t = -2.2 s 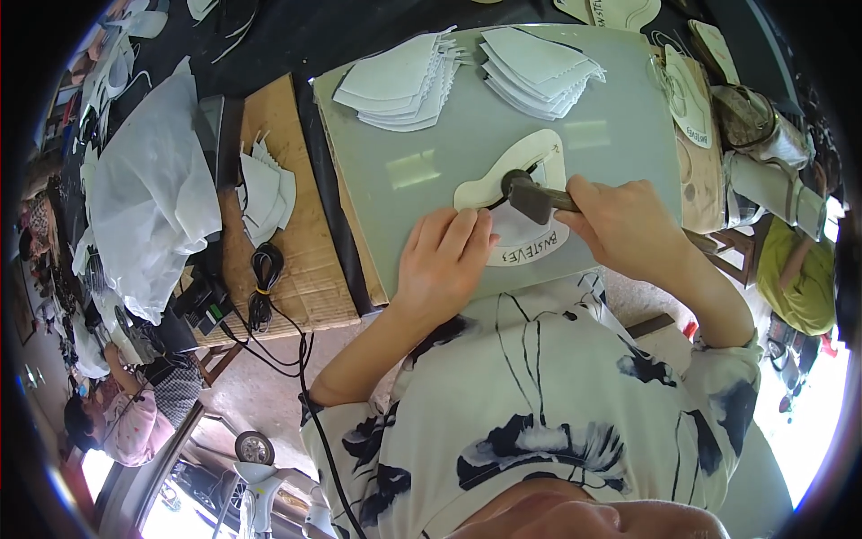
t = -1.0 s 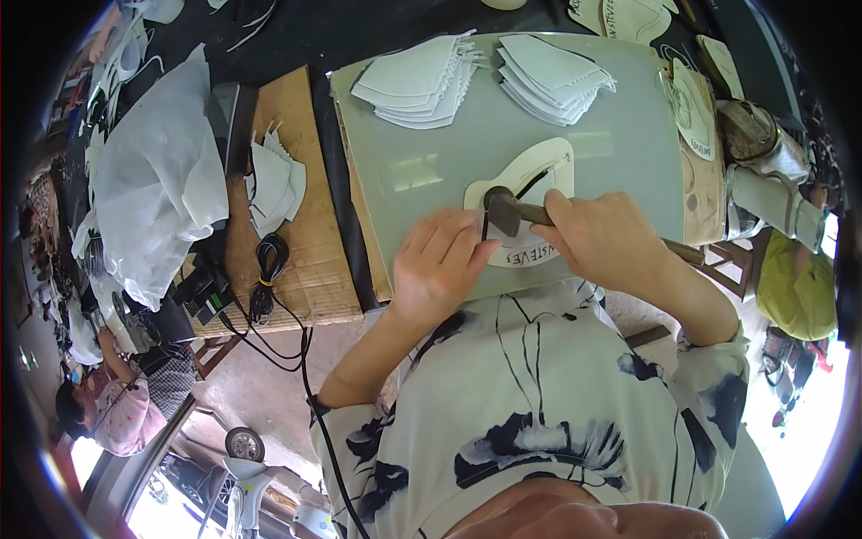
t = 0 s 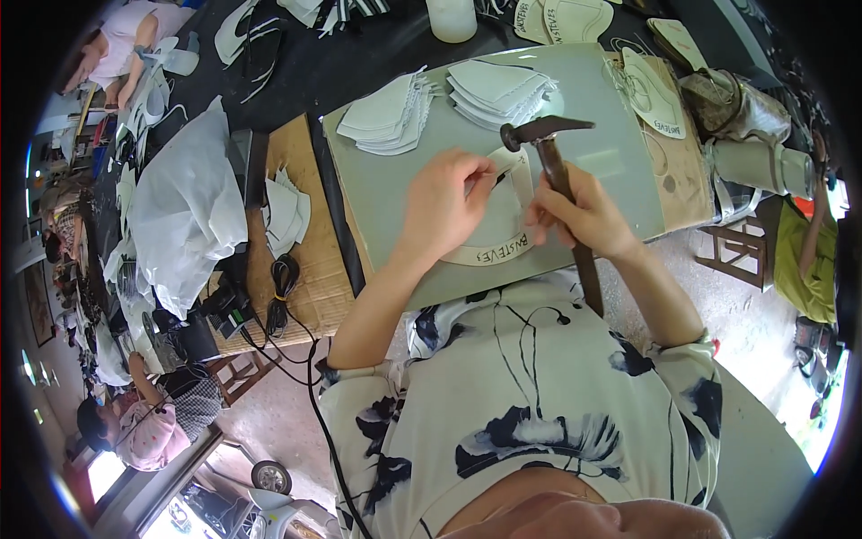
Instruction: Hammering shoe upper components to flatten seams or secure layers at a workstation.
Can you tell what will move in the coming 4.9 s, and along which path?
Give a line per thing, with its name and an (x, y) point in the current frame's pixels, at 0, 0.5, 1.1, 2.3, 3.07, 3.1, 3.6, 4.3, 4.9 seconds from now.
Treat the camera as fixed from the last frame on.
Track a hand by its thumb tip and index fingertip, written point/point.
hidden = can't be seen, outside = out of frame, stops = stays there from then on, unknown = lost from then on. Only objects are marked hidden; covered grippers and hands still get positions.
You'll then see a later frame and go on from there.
hammer with wooden handle: (558, 178) (553, 175) (553, 175) (560, 177) (551, 173) (551, 173) (526, 167) (520, 157) (524, 165)
white shoe piece with black trim: (497, 216) (492, 216) (485, 216) (356, 160) (290, 216) stops
white shoe piece with black trim: (376, 110) (376, 110) (376, 110) hidden (388, 112) (388, 113) (406, 143) (480, 206) (484, 207)
left hand: (489, 180)/(489, 175) (504, 180)/(501, 171) (433, 198)/(428, 190) (327, 182)/(303, 179) (386, 113)/(375, 91) (384, 113)/(374, 89) (398, 139)/(383, 123) (478, 217)/(460, 181) (479, 216)/(460, 185)
right hand: (539, 185)/(543, 194) (533, 178)/(532, 182) (530, 196)/(549, 188) (536, 203)/(557, 185) (527, 185)/(547, 187) (526, 185)/(546, 187) (513, 202)/(534, 181) (508, 188)/(520, 172) (507, 194)/(525, 174)

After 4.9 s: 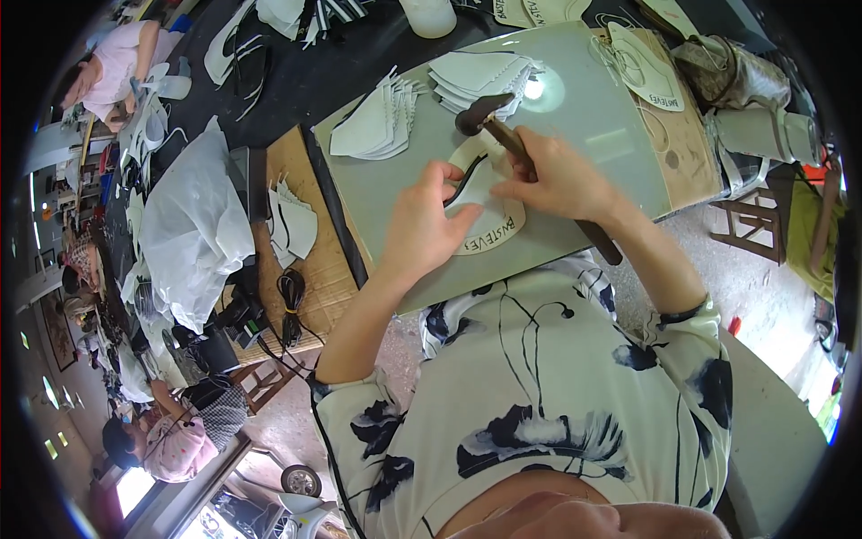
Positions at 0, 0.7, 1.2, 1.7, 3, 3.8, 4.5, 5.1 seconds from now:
hammer with wooden handle: (519, 152) (505, 155) (497, 159) (553, 149) (548, 158) (541, 159) stops
white shoe piece with black trim: (480, 199) (471, 205) (471, 197) (474, 192) (496, 202) stops
left hand: (478, 208)/(456, 179) (439, 205)/(419, 172) (491, 271)/(489, 228) (503, 267)/(498, 216) (482, 203)/(488, 180) (480, 206)/(488, 184) (484, 207)/(486, 181) (483, 214)/(480, 187)
right hand: (504, 184)/(521, 161) (502, 204)/(518, 164) (501, 205)/(514, 164) (554, 164)/(574, 154) (547, 172)/(572, 163) unknown

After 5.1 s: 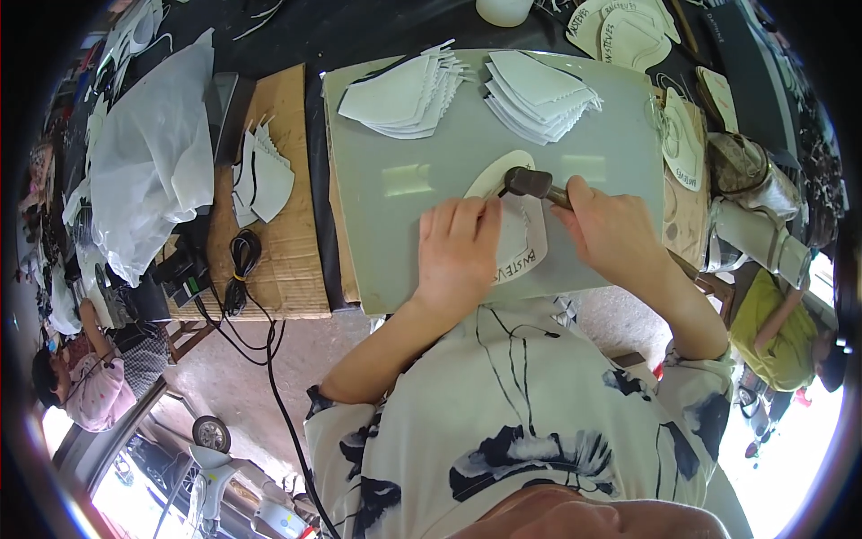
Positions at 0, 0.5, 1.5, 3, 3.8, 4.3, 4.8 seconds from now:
hammer with wooden handle: (558, 195) (562, 190) (563, 195) (541, 224) (542, 229) (535, 233) (518, 243)
left hand: (484, 228)/(493, 202) (481, 233)/(489, 208) (480, 241)/(487, 221) (474, 262)/(480, 236) (469, 265)/(475, 238) (477, 268)/(468, 247) (470, 264)/(455, 237)
right hand: (555, 212)/(581, 208) (560, 206)/(586, 203) (559, 208)/(585, 204) (541, 236)/(567, 226) (538, 243)/(566, 230) (535, 246)/(560, 231) (518, 256)/(546, 240)

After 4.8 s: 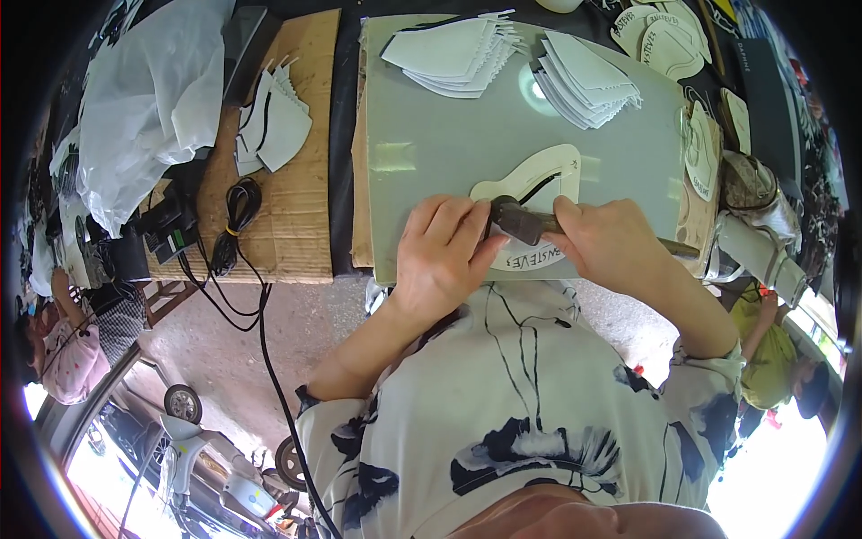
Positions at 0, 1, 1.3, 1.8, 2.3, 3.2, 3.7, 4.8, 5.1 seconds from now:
hammer with wooden handle: (545, 224) (586, 199) (585, 191) (583, 189) (584, 175) (569, 166) (559, 150) (571, 167) (576, 167)
cream lettered shoe template: (532, 213) (522, 211) (521, 211) (510, 215) (509, 189) stops
white shoe piece with black trim: (537, 221) (524, 219) (520, 218) (513, 215) (471, 114) (282, 122) stops
white shoe piece with black trim: (434, 49) (434, 49) (434, 49) (434, 49) (434, 49) (438, 43) (467, 53) (515, 181) (515, 181)
left hand: (493, 239)/(485, 208) (484, 243)/(487, 219) (477, 228)/(478, 205) (478, 203)/(479, 199) (401, 153)/(354, 138) (412, 56)/(395, 42) (440, 33)/(444, 37) (494, 186)/(473, 175) (490, 184)/(468, 172)
right hand: (545, 237)/(574, 225) (580, 216)/(602, 218) (580, 209)/(604, 209) (557, 195)/(568, 203) (569, 175)/(569, 190) (552, 164)/(558, 183) (542, 150)/(553, 174) (555, 161)/(556, 179) (559, 166)/(557, 184)

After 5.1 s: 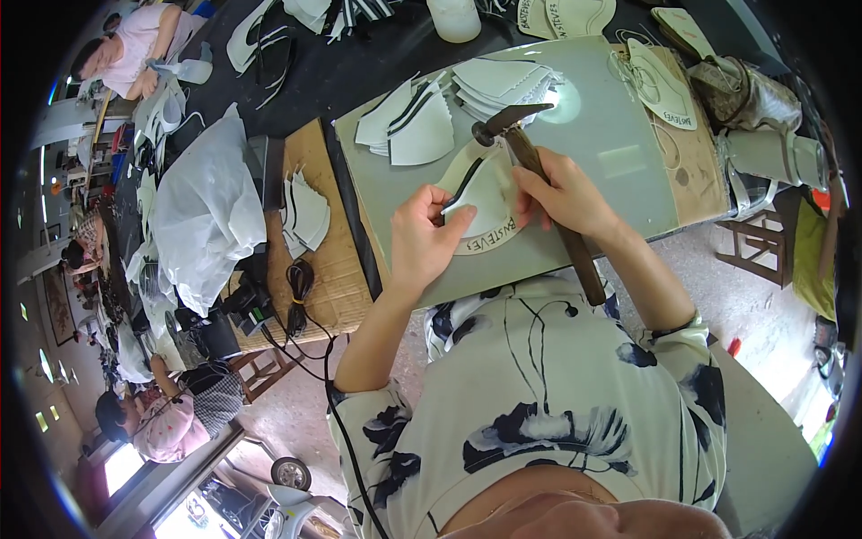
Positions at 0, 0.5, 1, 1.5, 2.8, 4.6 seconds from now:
hammer with wooden handle: (532, 164) (509, 163) (506, 166) (506, 164) (541, 183) (546, 183)
cream lettered shoe template: (480, 202) (480, 202) (480, 202) (472, 204) (488, 218) (495, 219)
white shoe piece with black trim: (482, 199) (475, 205) (474, 206) (472, 198) (494, 220) (503, 222)
left hand: (470, 210)/(453, 207) (447, 211)/(431, 194) (449, 212)/(426, 196) (500, 275)/(489, 219) (480, 196)/(479, 186) (488, 229)/(487, 203)
right hand: (513, 170)/(525, 186) (493, 173)/(506, 181) (493, 173)/(504, 182) (493, 171)/(504, 182) (549, 198)/(571, 190) (545, 198)/(571, 188)

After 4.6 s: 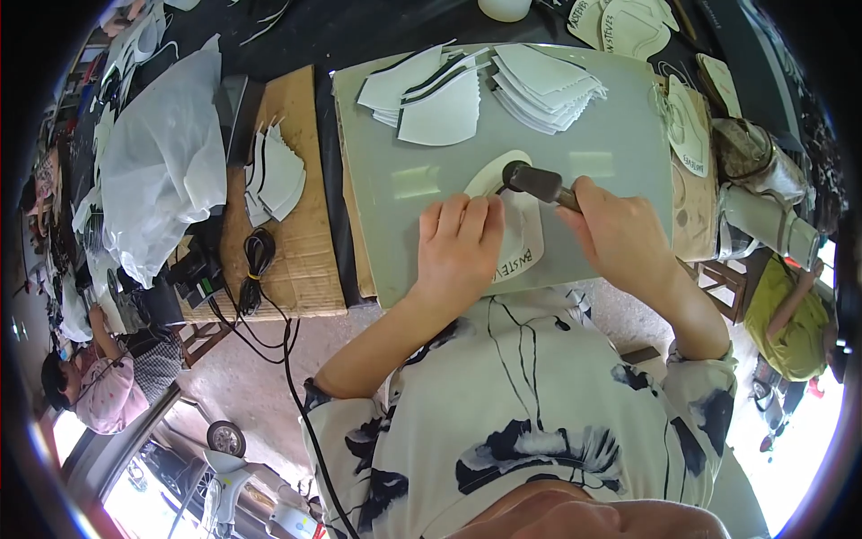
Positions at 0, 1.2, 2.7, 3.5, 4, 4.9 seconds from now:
hammer with wooden handle: (563, 197) (551, 195) (552, 200) (549, 203) (545, 224) (533, 229)
left hand: (487, 229)/(493, 202) (482, 231)/(489, 208) (472, 235)/(474, 216) (471, 249)/(479, 234) (471, 248)/(473, 233) (473, 272)/(464, 249)
right hand: (558, 213)/(587, 209) (553, 216)/(583, 210) (550, 216)/(579, 213) (549, 225)/(576, 218) (547, 239)/(569, 227) (538, 241)/(562, 227)

